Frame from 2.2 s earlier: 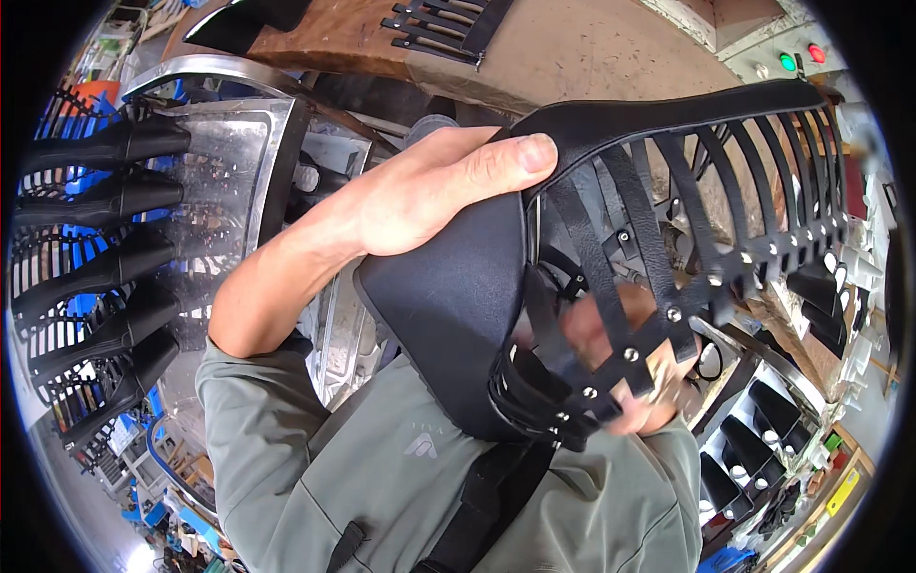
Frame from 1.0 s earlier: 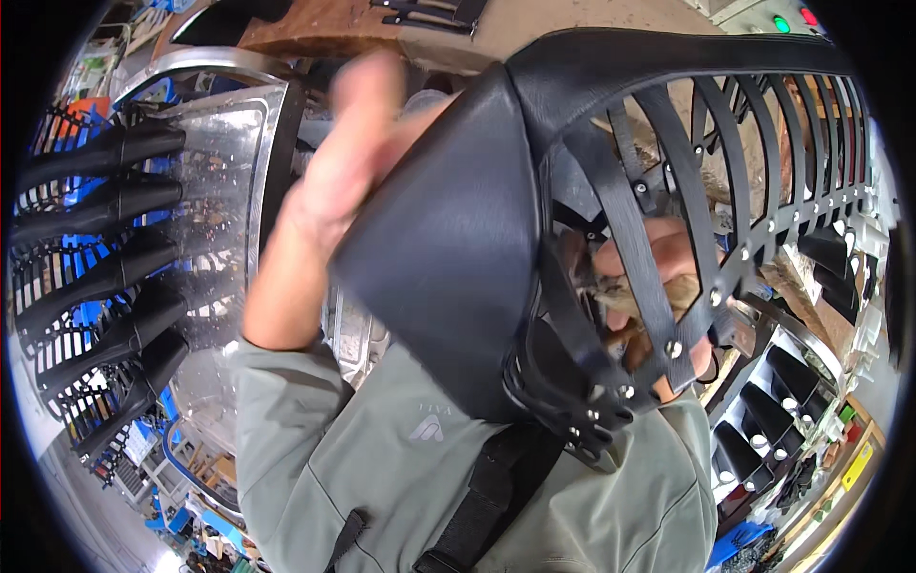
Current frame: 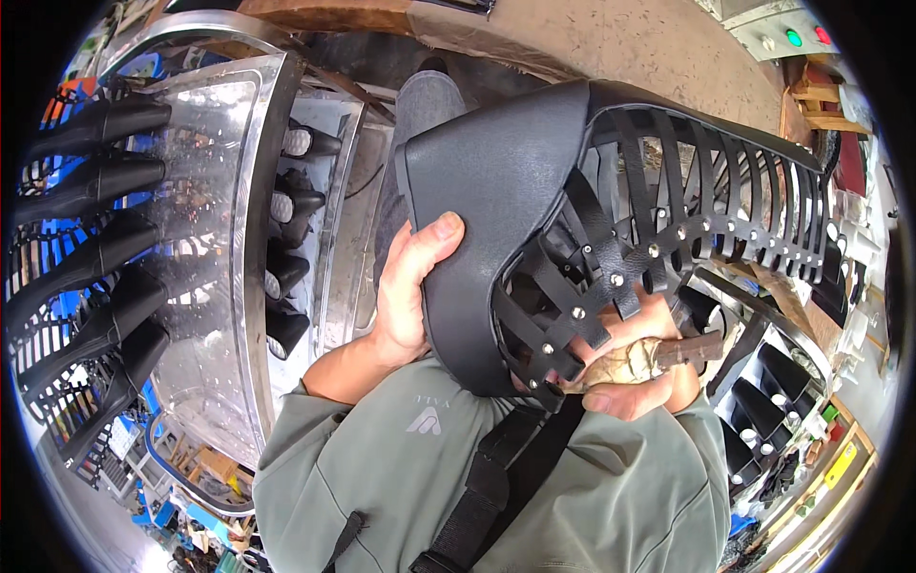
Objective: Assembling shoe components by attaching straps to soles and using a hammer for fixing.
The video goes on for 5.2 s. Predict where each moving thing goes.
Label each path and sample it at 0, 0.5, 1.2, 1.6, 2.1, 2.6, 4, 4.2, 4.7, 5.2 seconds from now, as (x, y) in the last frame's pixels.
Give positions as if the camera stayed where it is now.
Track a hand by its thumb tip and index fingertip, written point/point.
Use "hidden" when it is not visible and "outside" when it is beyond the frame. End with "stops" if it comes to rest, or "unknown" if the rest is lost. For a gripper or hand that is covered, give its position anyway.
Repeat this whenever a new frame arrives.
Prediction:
black gladiator wedge sandal: (572, 229) (609, 244) (626, 255) (601, 189) outside (647, 127) (663, 356) (150, 419) (151, 484) (127, 441)
wooden-handled hammer: (637, 358) (653, 395) (665, 346) (675, 345) (706, 164) (700, 81) stops
left hand: (446, 218)/(497, 215) (453, 231)/(491, 193) (479, 212)/(525, 208) (486, 195)/(518, 175) (415, 202)/(382, 92) (479, 206)/(466, 105) (515, 280)/(484, 123) (312, 362)/(242, 261) (170, 448)/(186, 468) (155, 404)/(158, 431)
right hand: (595, 393)/(575, 373) (591, 422)/(576, 378) (594, 326)/(561, 338) (592, 347)/(597, 314) (672, 101)/(674, 72) (560, 166)/(555, 138) (589, 224)/(513, 128) (351, 355)/(201, 362) (298, 264)/(262, 244) (392, 177)/(386, 151)

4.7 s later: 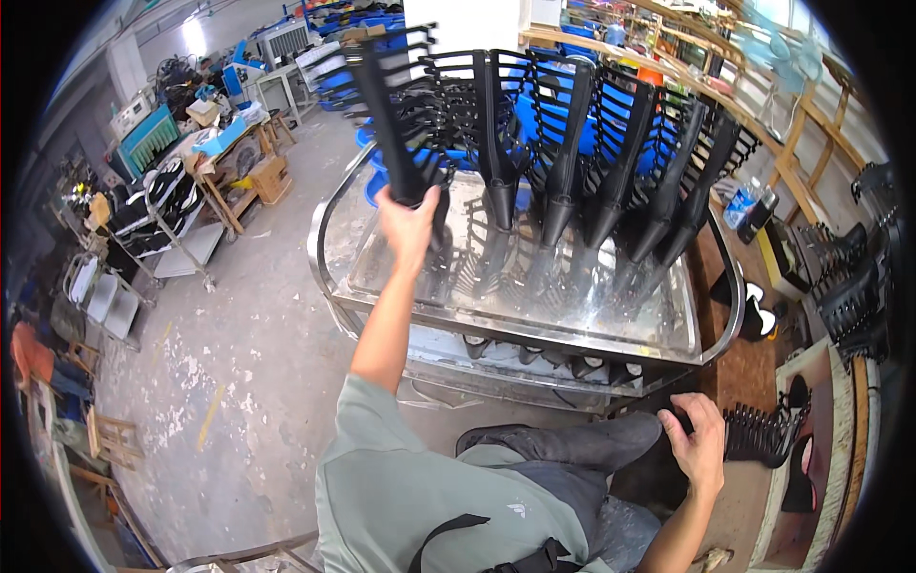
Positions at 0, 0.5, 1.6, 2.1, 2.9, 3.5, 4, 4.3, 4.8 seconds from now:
black gladiator wedge sandal: (401, 136) (449, 144) stops
black wedge sole with white top: (734, 282) (734, 282) (783, 279) outside outside stops
black wedge sole with white top: (749, 316) (749, 316) (796, 353) outside outside stops
left hand: (435, 190)/(392, 188) (456, 181)/(427, 168) (791, 265)/(782, 244) outside/(755, 569) outside (691, 555)/(708, 549) (684, 533)/(699, 521) (698, 528)/(710, 518) unknown
right hand: (664, 418)/(677, 401) (655, 444)/(663, 436) (794, 360)/(802, 360) outside outside unknown

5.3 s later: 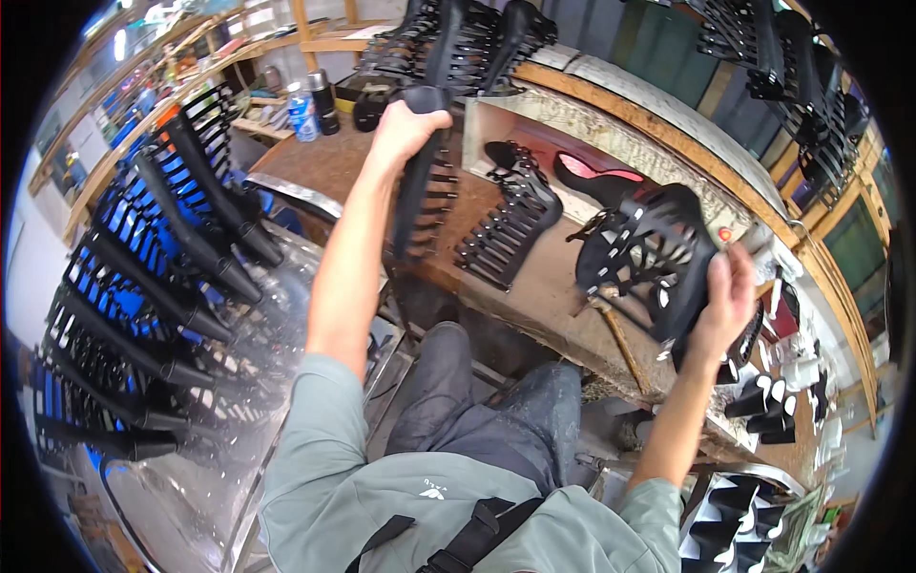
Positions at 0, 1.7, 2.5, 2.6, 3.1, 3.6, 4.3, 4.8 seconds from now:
black wedge sole with white top: (601, 179) (601, 179) (607, 205) (597, 224) (578, 269) (550, 274) (588, 245) (582, 245)
black strappy sandal upper: (511, 218) (450, 318) (485, 351) (479, 347) (533, 323) (697, 379) (605, 409) (604, 399)
black strappy sandal upper: (422, 172) (441, 192) stops
black strappy sandal upper: (655, 261) (518, 215) stops
left hand: (448, 122)/(434, 118) (398, 316)/(421, 294) (463, 348)/(481, 347) (456, 347)/(474, 337) (562, 389)/(572, 364) (517, 247)/(494, 231) (594, 267)/(592, 224) (590, 271)/(590, 226)
right hand: (715, 264)/(726, 249) (539, 215)/(552, 222) (629, 206)/(648, 205) (619, 234)/(642, 230) (573, 358)/(589, 313) (678, 336)/(655, 327) (602, 347)/(600, 335) (604, 343)/(604, 326)

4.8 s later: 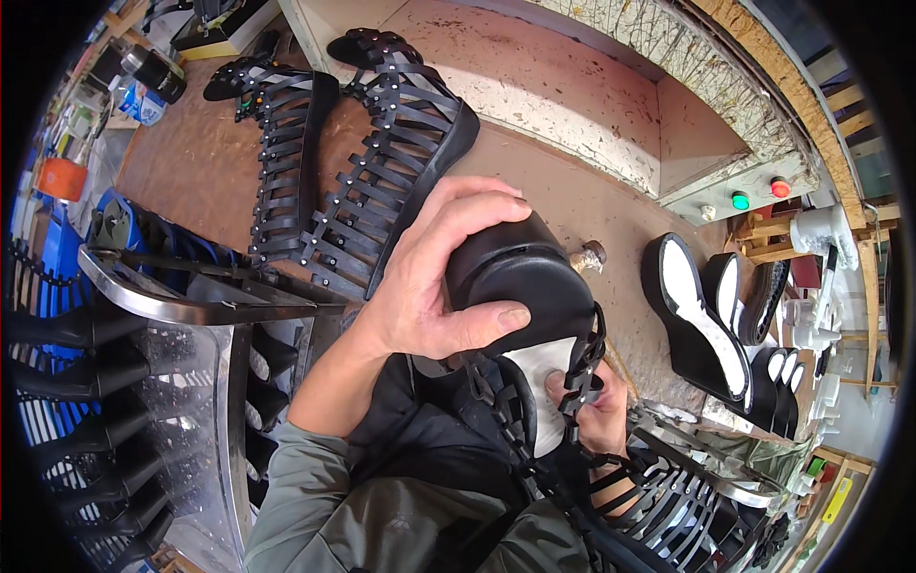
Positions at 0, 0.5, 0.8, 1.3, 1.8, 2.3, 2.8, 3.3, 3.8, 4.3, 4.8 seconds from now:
black wedge sole with white top: (501, 258) (503, 260) (512, 267) (501, 268) (521, 284) (519, 300) (505, 315) (519, 306) (512, 328) (427, 377) (440, 438)
black strappy sandal upper: (565, 423) (560, 424) (560, 428) (553, 427) (565, 442) (562, 460) (549, 473) (564, 466) (567, 492) (630, 476) (624, 407)
left hand: (518, 326)/(519, 207) (516, 326)/(522, 216) (517, 338)/(529, 232) (520, 322)/(523, 234) (521, 354)/(553, 236) (536, 361)/(556, 264) (538, 364)/(535, 281) (519, 387)/(529, 252) (526, 393)/(528, 320) (445, 373)/(413, 310) (459, 456)/(400, 411)
right hand: (558, 393)/(557, 372) (558, 399)/(551, 370) (556, 403)/(545, 372) (543, 399)/(532, 377) (556, 395)/(543, 371) (547, 406)/(534, 380) (524, 422)/(529, 382) (538, 402)/(534, 373) (538, 409)/(531, 371) (647, 403)/(616, 408) (630, 342)/(618, 328)

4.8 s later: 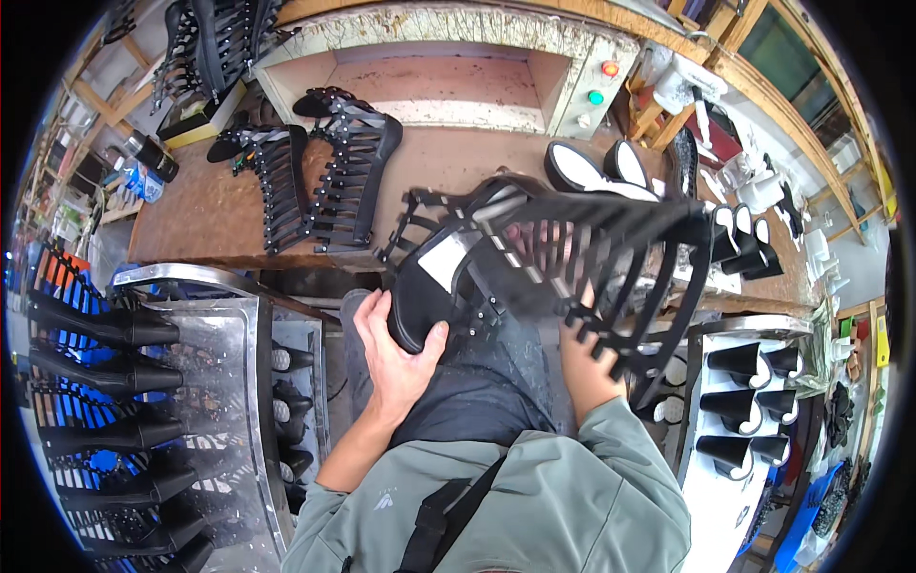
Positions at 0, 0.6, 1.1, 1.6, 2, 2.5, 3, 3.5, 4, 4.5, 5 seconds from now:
black wedge sole with white top: (422, 308) (428, 342) (419, 370) (420, 375) (413, 400) (421, 403) (450, 390) (412, 397) (419, 409) (419, 410) (426, 416)
black strappy sandal upper: (565, 258) (562, 371) (548, 430) (552, 424) (558, 428) (574, 423) (579, 408) (531, 313) (530, 318) (519, 319) (526, 321)
left hand: (445, 329)/(387, 292) (410, 301)/(433, 270) (394, 367)/(422, 314) (425, 432)/(428, 333) (432, 459)/(434, 354) (441, 458)/(443, 351) (484, 420)/(450, 344) (447, 298)/(436, 308) (459, 331)/(432, 300) (458, 341)/(432, 290) (461, 340)/(432, 293)
right hand: (561, 230)/(541, 216) (517, 300)/(485, 302) (483, 400)/(449, 402) (467, 378)/(471, 344) (470, 400)/(464, 368) (477, 394)/(475, 364) (486, 382)/(480, 347) (463, 349)/(458, 327) (464, 354)/(468, 350) (461, 342)/(466, 348) (470, 378)/(467, 361)

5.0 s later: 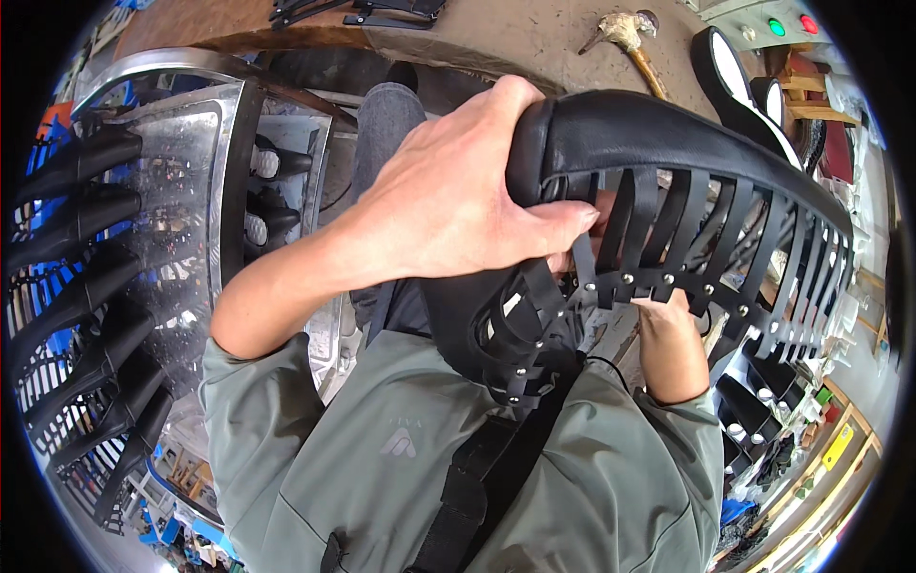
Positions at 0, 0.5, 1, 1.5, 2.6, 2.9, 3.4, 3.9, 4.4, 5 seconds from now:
black wedge sole with white top: (465, 301) (467, 296) (465, 301) (469, 236) (579, 247) (593, 173) (568, 183) (549, 286) (448, 214) (574, 160)
black strappy sandal upper: (666, 222) (691, 220) (669, 235) (655, 139) (334, 385) (398, 400) (426, 436) (358, 368) (653, 272) (577, 446)
left hand: (561, 203)/(535, 112) (587, 195)/(550, 119) (575, 203)/(538, 122) (524, 144)/(530, 77) (458, 113)/(487, 55) (474, 193)/(582, 46) (502, 227)/(604, 39) (476, 220)/(527, 106) (389, 17)/(497, 36) (442, 270)/(534, 127)
right hand: (550, 262)/(545, 229) (597, 229)/(560, 179) (554, 232)/(555, 216) (584, 166)/(569, 135) (564, 375)/(645, 234) (583, 297)/(579, 134) (540, 311)/(606, 156) (516, 215)/(532, 178) (554, 186)/(510, 150) (534, 266)/(622, 58)

